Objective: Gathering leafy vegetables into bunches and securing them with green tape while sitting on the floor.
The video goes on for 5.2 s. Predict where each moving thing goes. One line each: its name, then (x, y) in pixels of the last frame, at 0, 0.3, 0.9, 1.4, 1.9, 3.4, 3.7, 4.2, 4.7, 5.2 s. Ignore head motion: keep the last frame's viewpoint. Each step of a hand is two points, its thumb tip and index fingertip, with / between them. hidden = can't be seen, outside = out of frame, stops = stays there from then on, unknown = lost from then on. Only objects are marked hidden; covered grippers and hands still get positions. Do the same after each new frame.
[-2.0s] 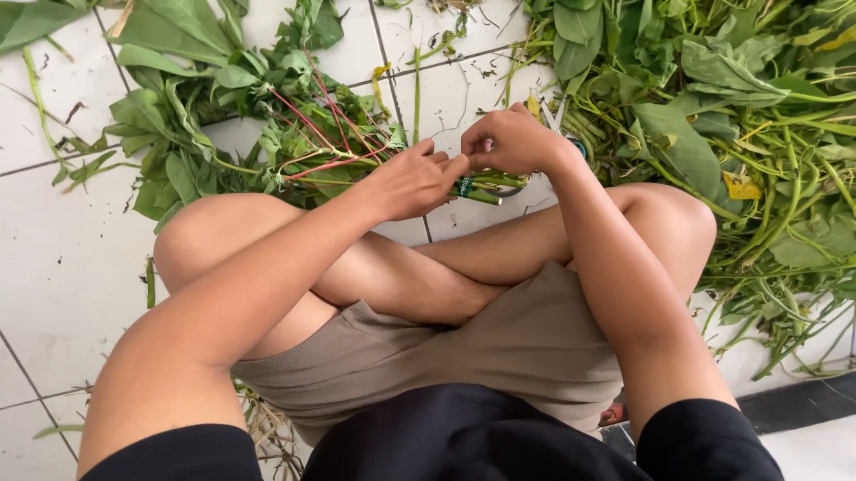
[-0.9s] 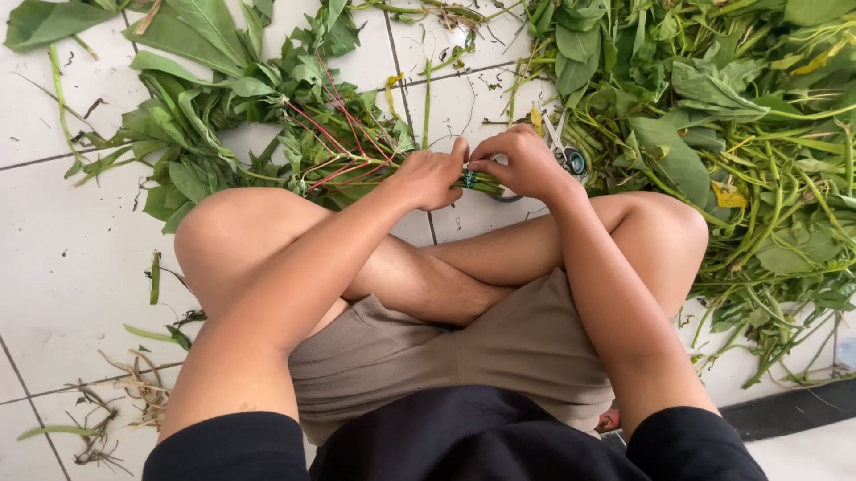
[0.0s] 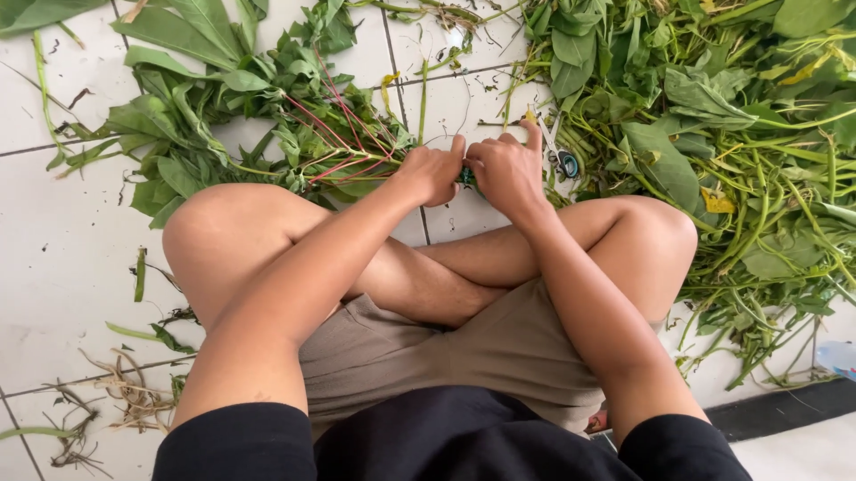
taped bunch of leafy greens with red and green stems: (314, 134) (318, 133) (316, 136) (311, 141) (315, 136) (297, 121) (326, 72) outside outside (423, 11)
left hand: (455, 189)/(452, 143) (454, 179)/(454, 144) (450, 172)/(453, 145) (446, 156)/(461, 132) (442, 158)/(459, 133) (437, 154)/(453, 113) (488, 207)/(462, 198) (499, 97)/(473, 64) (511, 113)/(465, 68) (464, 88)/(451, 67)
right hand: (473, 161)/(475, 163) (467, 154)/(474, 158) (470, 176)/(475, 155) (480, 151)/(476, 152) (476, 163)/(472, 164) (446, 168)/(459, 160) (464, 152)/(471, 134) (488, 140)/(488, 144) (463, 154)/(474, 151) (528, 116)/(479, 128)

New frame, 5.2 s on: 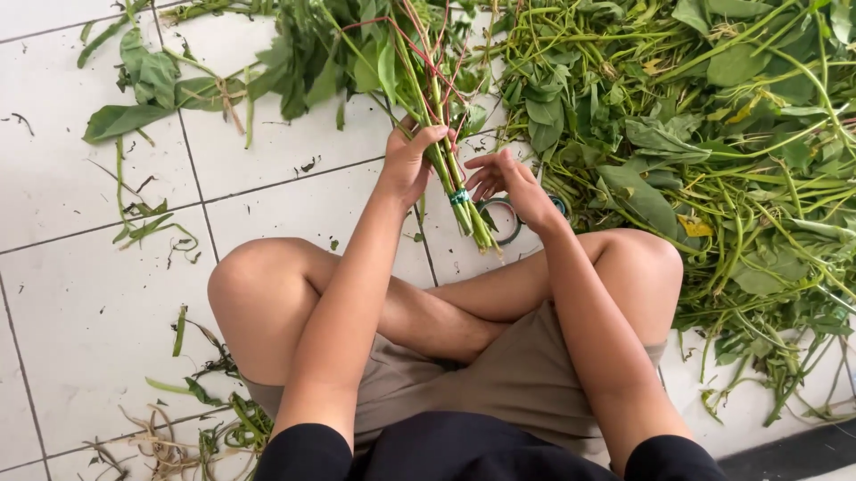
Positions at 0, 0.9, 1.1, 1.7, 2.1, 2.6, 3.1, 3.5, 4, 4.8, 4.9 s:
taped bunch of leafy greens with red and green stems: (408, 73) (481, 48) outside outside stops
left hand: (448, 130)/(437, 115) (497, 110)/(481, 75) outside outside (541, 96)/(535, 76) (646, 157)/(652, 153) (746, 225)/(756, 205) (731, 229)/(743, 217) (742, 228)/(753, 218) outside outside
right hand: (507, 148)/(467, 164) (471, 156)/(477, 124) (469, 157)/(466, 142) (457, 152)/(455, 137) (491, 148)/(489, 144) (631, 180)/(631, 175) outside outside outside outside unknown

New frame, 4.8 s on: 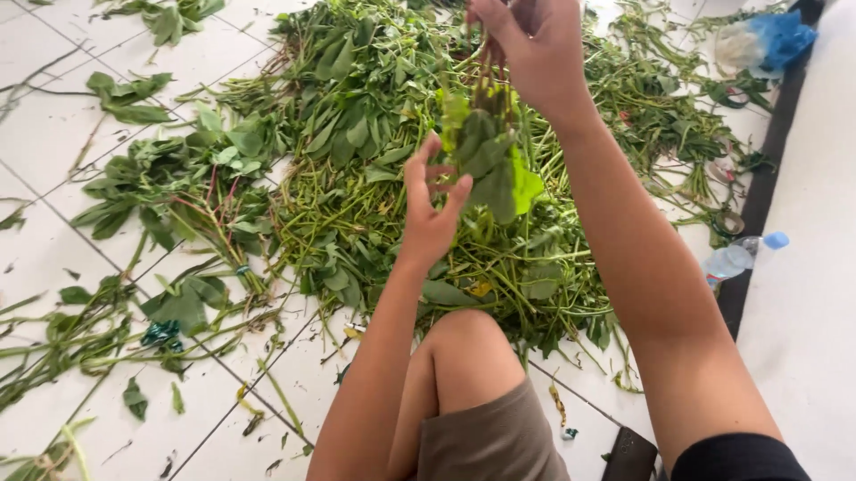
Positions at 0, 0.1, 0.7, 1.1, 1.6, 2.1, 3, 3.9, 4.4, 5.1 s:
bunch of red-stemmed greens with pointed leaves: (492, 127) (461, 151) (287, 265) (298, 297) (338, 279) (262, 370) (227, 380) (222, 395) (235, 383) (214, 400)
left hand: (469, 183)/(434, 136) (456, 180)/(399, 125) (309, 259)/(225, 237) (270, 327)/(240, 289) (132, 323)/(129, 290) (196, 298)/(219, 284) (288, 325)/(290, 312) (288, 336)/(274, 315) (307, 328)/(307, 307) (383, 243)/(378, 225)
right hand: (480, 7)/(477, 3) (437, 27)/(441, 21) (317, 257)/(306, 225) (360, 224)/(357, 218) (401, 233)/(393, 234) (319, 337)/(327, 338) (341, 378)/(349, 371) (363, 330)/(350, 316) (396, 198)/(395, 183) (407, 206)/(401, 196)

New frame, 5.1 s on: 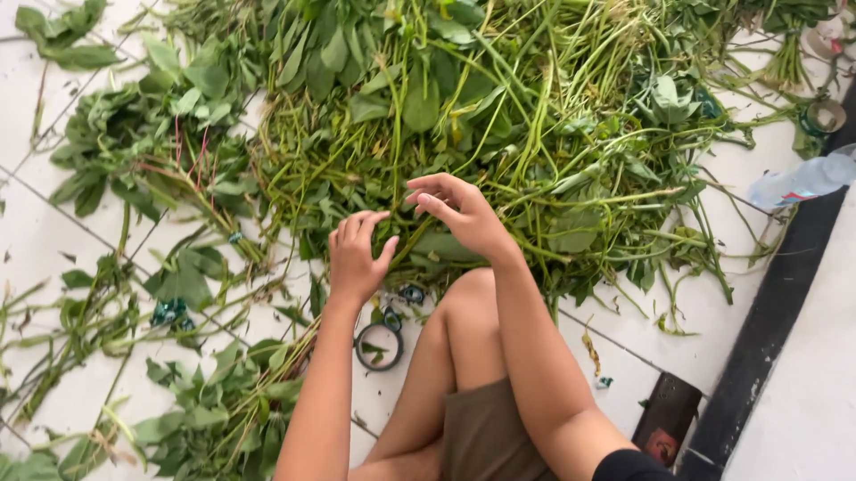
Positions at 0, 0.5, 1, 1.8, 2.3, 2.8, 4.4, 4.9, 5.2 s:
handful of long leafy stalks with roots: hidden hidden hidden outside (442, 4) (436, 59) hidden (115, 469) (150, 478)
left hand: (397, 238)/(388, 216) (469, 94)/(474, 78) (489, 19)/outside (475, 8)/(465, 11) (439, 29)/(440, 26) (454, 118)/(454, 107) (389, 316)/(362, 287) (226, 476)/(230, 371) (189, 418)/(190, 390)
right hand: (420, 200)/(411, 185) (479, 166)/(478, 152) (459, 177)/(454, 168) (449, 187)/(442, 177) (452, 197)/(444, 191) (465, 205)/(456, 198) unknown

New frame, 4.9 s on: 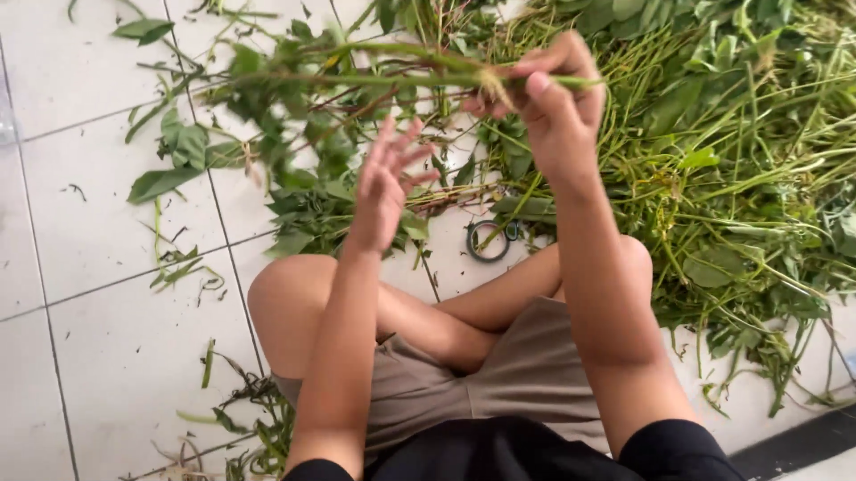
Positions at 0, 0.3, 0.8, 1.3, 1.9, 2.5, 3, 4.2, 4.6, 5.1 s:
bunch of red-stemmed greens with pointed leaves: (341, 214) (341, 214) (315, 212) (314, 205) (330, 203) (319, 208) (315, 201) (325, 217) (333, 221) (331, 228)
handful of long leafy stalks with roots: (361, 87) (279, 165) hidden hidden hidden hidden hidden hidden hidden hidden
left hand: (388, 170)/(396, 119) (330, 142)/(330, 129) (393, 192)/(387, 169) (399, 172)/(380, 167) (431, 212)/(422, 186) (408, 206)/(406, 193) (399, 182)/(397, 175) (420, 227)/(420, 216) (429, 217)/(432, 209) (433, 222)/(436, 215)
right hand: (529, 77)/(534, 75) (444, 160)/(437, 138) (506, 210)/(502, 207) (546, 130)/(544, 132) (470, 189)/(450, 174) (499, 175)/(504, 170) (427, 227)/(407, 214) (488, 133)/(496, 125) (425, 169)/(420, 166) (433, 134)/(434, 120)

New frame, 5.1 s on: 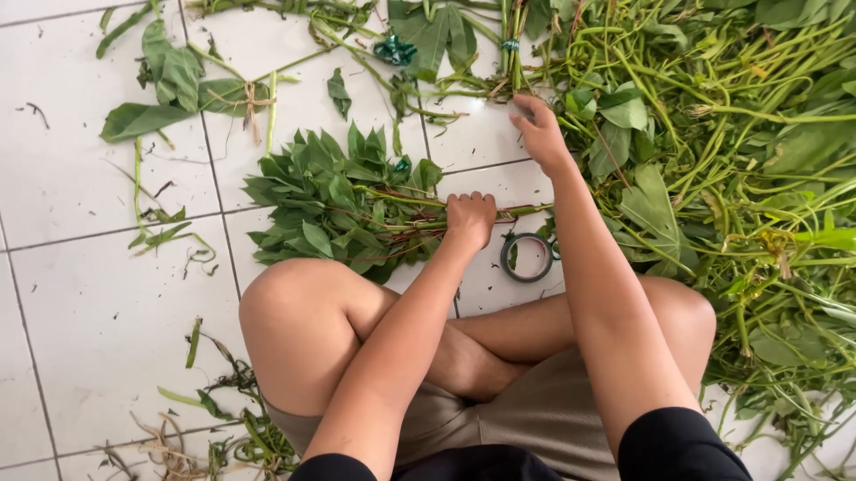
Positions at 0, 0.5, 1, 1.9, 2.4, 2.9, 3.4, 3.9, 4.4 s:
bunch of red-stemmed greens with pointed leaves: (361, 203) (362, 214) (364, 223) (412, 209) stops
roll of green tape: (526, 257) (526, 257) (520, 265) (548, 204) (553, 197) (542, 195) (561, 197) (546, 203) (537, 204)
left hand: (476, 217)/(483, 210) (476, 214)/(482, 211) (463, 226)/(471, 199) (554, 240)/(549, 224) (538, 238)/(551, 214) (549, 226)/(544, 212) (548, 232)/(550, 221) (542, 222)/(545, 218) (537, 219)/(544, 226)
right hand: (512, 118)/(516, 98) (537, 245)/(537, 250) (525, 293)/(530, 284) (562, 237)/(551, 233) (539, 231)/(544, 224) (538, 232)/(539, 224) (549, 225)/(553, 214) (534, 236)/(537, 229) (528, 239)/(533, 230)

